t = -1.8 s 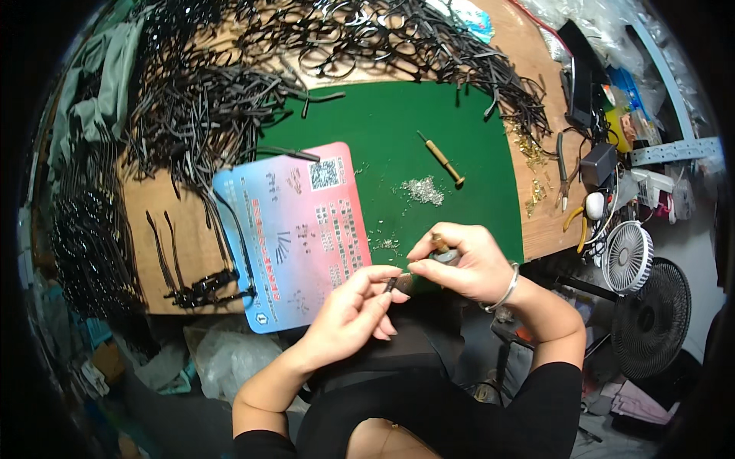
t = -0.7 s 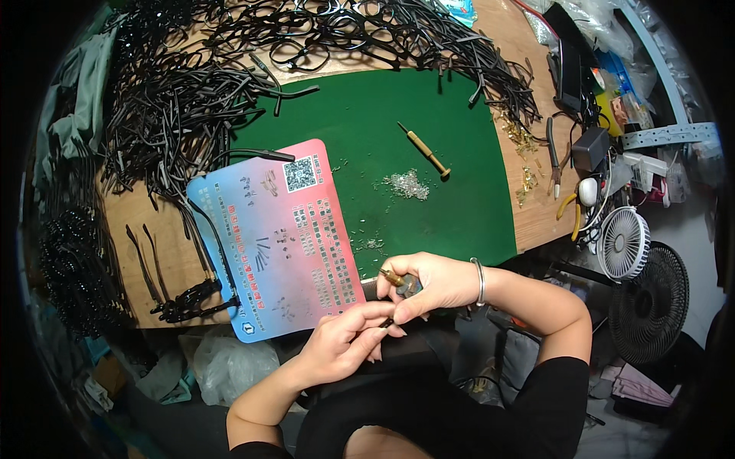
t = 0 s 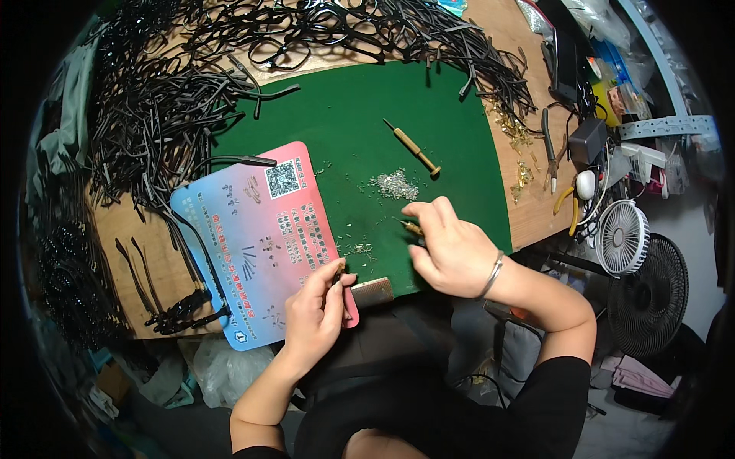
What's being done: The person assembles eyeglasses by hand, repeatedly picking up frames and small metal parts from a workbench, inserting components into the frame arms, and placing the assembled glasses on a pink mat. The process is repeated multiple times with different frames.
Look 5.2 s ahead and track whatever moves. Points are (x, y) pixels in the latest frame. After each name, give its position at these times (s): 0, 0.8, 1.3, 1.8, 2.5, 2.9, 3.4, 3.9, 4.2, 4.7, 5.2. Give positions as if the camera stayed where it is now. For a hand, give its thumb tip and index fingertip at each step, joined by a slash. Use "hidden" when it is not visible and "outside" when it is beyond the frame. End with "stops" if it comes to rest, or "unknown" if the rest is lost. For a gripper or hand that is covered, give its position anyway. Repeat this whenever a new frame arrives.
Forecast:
green electric screwdriver with brass tip: (418, 232) (420, 234) (360, 281) (364, 279) (386, 294) (356, 276) (398, 244) (411, 238) (408, 237) (406, 234) (416, 230)
black eyeglass temple arm: (338, 281) (336, 301) (328, 282) (344, 284) (331, 276) (331, 276) (337, 295) (309, 234) (293, 196) (272, 136) hidden
bunch of black temple arms: hidden hidden hidden hidden hidden hidden hidden (438, 33) (442, 32) (417, 92) (401, 93)
left hand: (336, 284)/(340, 262) (331, 282)/(335, 259) (335, 278)/(334, 257) (338, 274)/(338, 252) (333, 273)/(333, 253) (332, 272)/(333, 252) (326, 276)/(334, 261) (392, 118)/(395, 108) (450, 64)/(442, 50) (356, 114)/(377, 99) (418, 151)/(416, 146)
right hand: (413, 250)/(414, 212) (411, 248)/(391, 222) (366, 291)/(349, 272) (361, 286)/(341, 265) (353, 276)/(342, 277) (346, 278)/(343, 270) (397, 258)/(391, 229) (396, 246)/(392, 228) (399, 250)/(392, 232) (396, 245)/(389, 227) (402, 240)/(397, 224)

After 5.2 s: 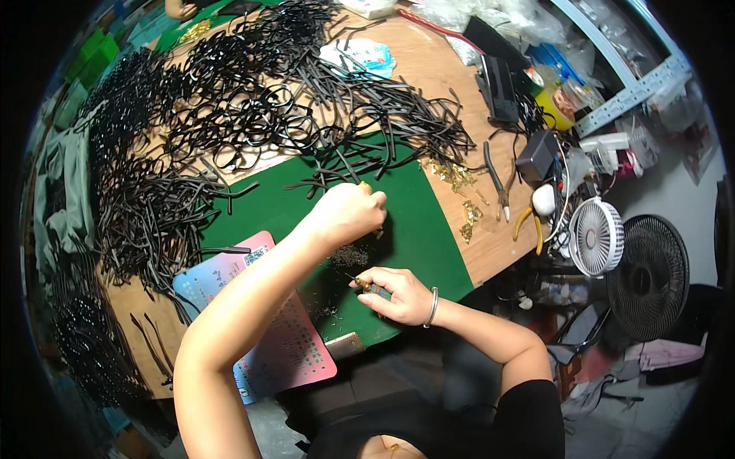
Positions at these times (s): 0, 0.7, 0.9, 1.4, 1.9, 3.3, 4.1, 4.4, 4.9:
green electric screwdriver with brass tip: (373, 289) (422, 151) (428, 156) (408, 274) (374, 328) (352, 291) (386, 288) (383, 293) (381, 293)
black eyeglass temple arm: (348, 169) (304, 332) (307, 340) (319, 351) (348, 358) (318, 340) (321, 337) (323, 337) (317, 348)
left hand: (369, 219)/(367, 215) (308, 337)/(307, 319) (308, 340)/(312, 316) (321, 354)/(325, 330) (349, 361)/(356, 340) (318, 345)/(320, 326) (317, 344)/(318, 320) (317, 345)/(320, 322) (312, 339)/(314, 323)
right hand: (361, 299)/(357, 286) (427, 160)/(432, 158) (428, 165)/(432, 163) (394, 290)/(400, 277) (351, 343)/(344, 333) (350, 318)/(343, 270) (376, 308)/(358, 285) stops

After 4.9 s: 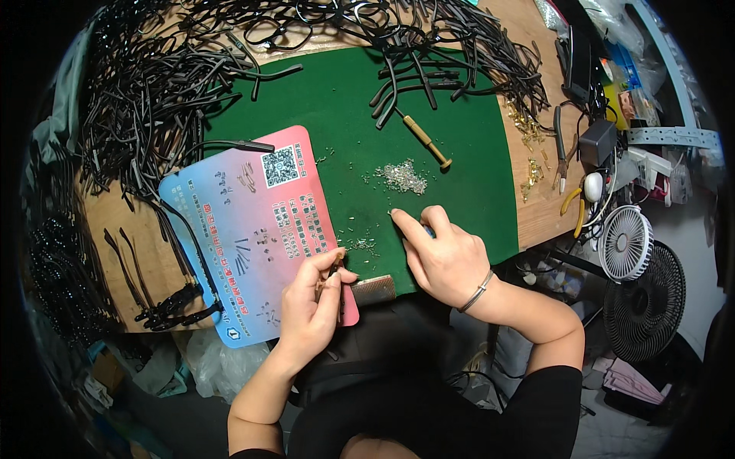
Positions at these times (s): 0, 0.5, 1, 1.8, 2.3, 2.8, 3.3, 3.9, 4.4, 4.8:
green electric screwdriver with brass tip: (428, 231) (430, 229) (365, 277) (383, 295) (403, 236) (392, 190) (405, 24) (381, 304) (413, 263) (433, 235)
black eyeglass temple arm: hidden hidden hidden hidden hidden (322, 342) (310, 308) (316, 320) (322, 316) (316, 321)
black eyeglass temple arm: (338, 287) (340, 288) (334, 269) (335, 264) (325, 291) (348, 317) (294, 297) (236, 271) (254, 270) (263, 292)
black eyeglass front frame: hidden hidden hidden hidden hidden hidden (370, 26) (346, 302) (339, 304) (333, 311)
left hand: (333, 275)/(339, 254) (336, 276)/(341, 252) (335, 276)/(336, 247) (332, 277)/(335, 245) (329, 266)/(323, 226) (317, 284)/(328, 242) (324, 260)/(324, 258) (313, 251)/(311, 246) (311, 249)/(307, 240) (312, 259)/(313, 253)
right hand: (415, 249)/(401, 214) (416, 246)/(403, 211) (371, 290)/(352, 268) (358, 275)/(345, 271) (396, 251)/(393, 217) (379, 209)/(387, 192) (397, 35)/(404, 26) (367, 319)/(364, 301) (395, 292)/(394, 238) (417, 253)/(400, 226)

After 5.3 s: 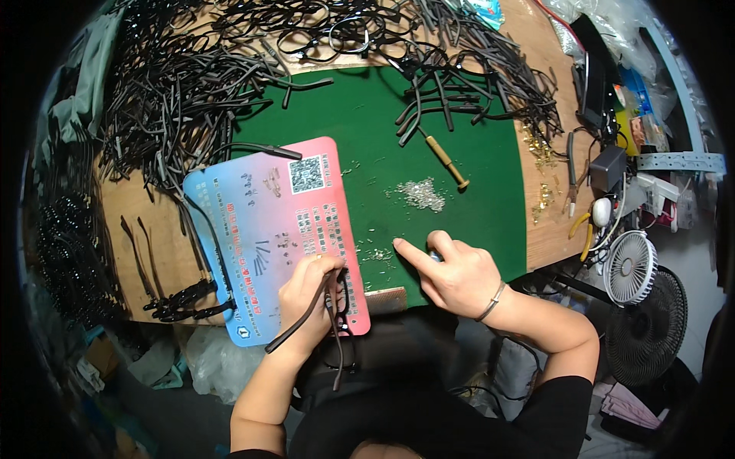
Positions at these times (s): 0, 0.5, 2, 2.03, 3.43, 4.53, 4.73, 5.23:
green electric screwdriver with brass tip: (434, 256) (388, 260) (385, 260) (393, 258) (419, 255) (390, 297) (390, 298) (380, 290)
black eyeglass temple arm: (335, 330) (319, 330) (333, 323) (332, 325) (318, 370) (304, 365) (305, 363) (318, 367)
black eyeglass temple arm: (307, 312) (269, 288) (272, 287) (269, 284) (258, 195) (235, 182) (233, 178) (253, 174)
black eyeglass front frame: (345, 319) (340, 318) (343, 313) (342, 315) (320, 251) (318, 247) stops
left hand: (328, 269)/(337, 262) (333, 262)/(339, 258) (332, 260)/(332, 253) (328, 256)/(328, 248) (346, 320)/(348, 314) (343, 307)/(339, 305) stops
right hand: (428, 272)/(402, 244) (380, 289)/(353, 264) (382, 279)/(368, 256) (388, 278)/(375, 255) (414, 268)/(392, 245) (387, 316)/(361, 305) (386, 317)/(363, 304) (387, 307)/(356, 285)

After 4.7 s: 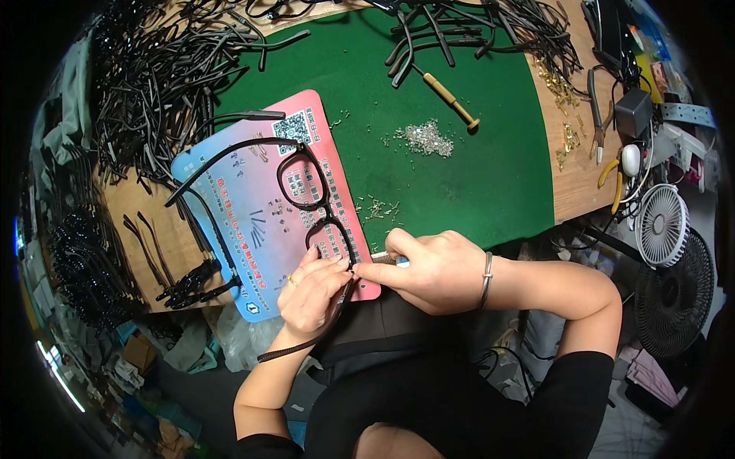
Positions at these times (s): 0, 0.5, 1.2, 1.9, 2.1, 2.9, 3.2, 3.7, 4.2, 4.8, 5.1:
green electric screwdriver with brass tip: (401, 262) (389, 253) (411, 232) (430, 232) (434, 237) (549, 83) (547, 83) (555, 80) (494, 261) (448, 243) (450, 255)
black eyeglass temple arm: (315, 339) (329, 342) (341, 286) (185, 222) (188, 219) hidden hidden hidden hidden hidden hidden
black eyeglass temple arm: (219, 155) (239, 147) (193, 113) (200, 211) (202, 207) hidden hidden hidden hidden hidden hidden
black eyeglass front frame: (318, 210) (322, 209) (309, 193) (227, 283) (223, 275) (211, 276) stops
black eyeglass temple arm: (248, 115) (248, 115) (248, 115) (248, 115) (248, 115) (329, 212) (365, 253) (369, 257) (402, 276) (403, 267) (398, 262)
left hand: (352, 273)/(346, 273) (352, 273)/(347, 274) (393, 287)/(360, 247) (245, 282)/(228, 269) (241, 272)/(220, 255) (338, 247)/(334, 218) (371, 260)/(368, 234) (376, 263)/(372, 234) (397, 283)/(405, 257) (402, 271)/(413, 246) (398, 270)/(408, 249)
right hand: (398, 282)/(370, 271) (399, 271)/(361, 249) (411, 247)/(398, 214) (421, 245)/(409, 221) (423, 251)/(415, 226) (550, 98)/(554, 98) (546, 89)/(551, 87) (541, 87)/(551, 88) (455, 257)/(454, 236) (402, 242)/(407, 232) (398, 232)/(400, 230)

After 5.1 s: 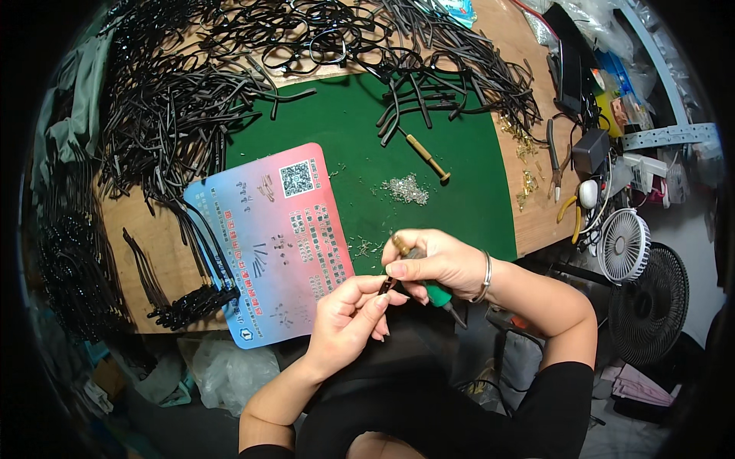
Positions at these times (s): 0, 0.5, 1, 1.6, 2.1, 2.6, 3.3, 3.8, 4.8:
green electric screwdriver with brass tip: (427, 282) (411, 271) (435, 248) (426, 246) (421, 247) (382, 285) (402, 292) (397, 290) (430, 252)
black eyeglass temple arm: (384, 290) (382, 298) (355, 277) (350, 288) (353, 282) (355, 272) (354, 274) (350, 273) hidden
left hand: (384, 297)/(391, 280) (382, 301)/(394, 280) (359, 279)/(364, 255) (355, 290)/(360, 268) (355, 283)/(360, 260) (358, 275)/(357, 254) (355, 272)/(355, 249) (351, 272)/(353, 249) (392, 96)/(389, 76)
right hand: (385, 264)/(385, 264) (385, 279)/(382, 270) (418, 262)/(407, 232) (417, 262)/(403, 231) (418, 260)/(398, 231) (391, 295)/(371, 275) (382, 280)/(363, 271) (374, 272)/(361, 274) (416, 257)/(412, 239)

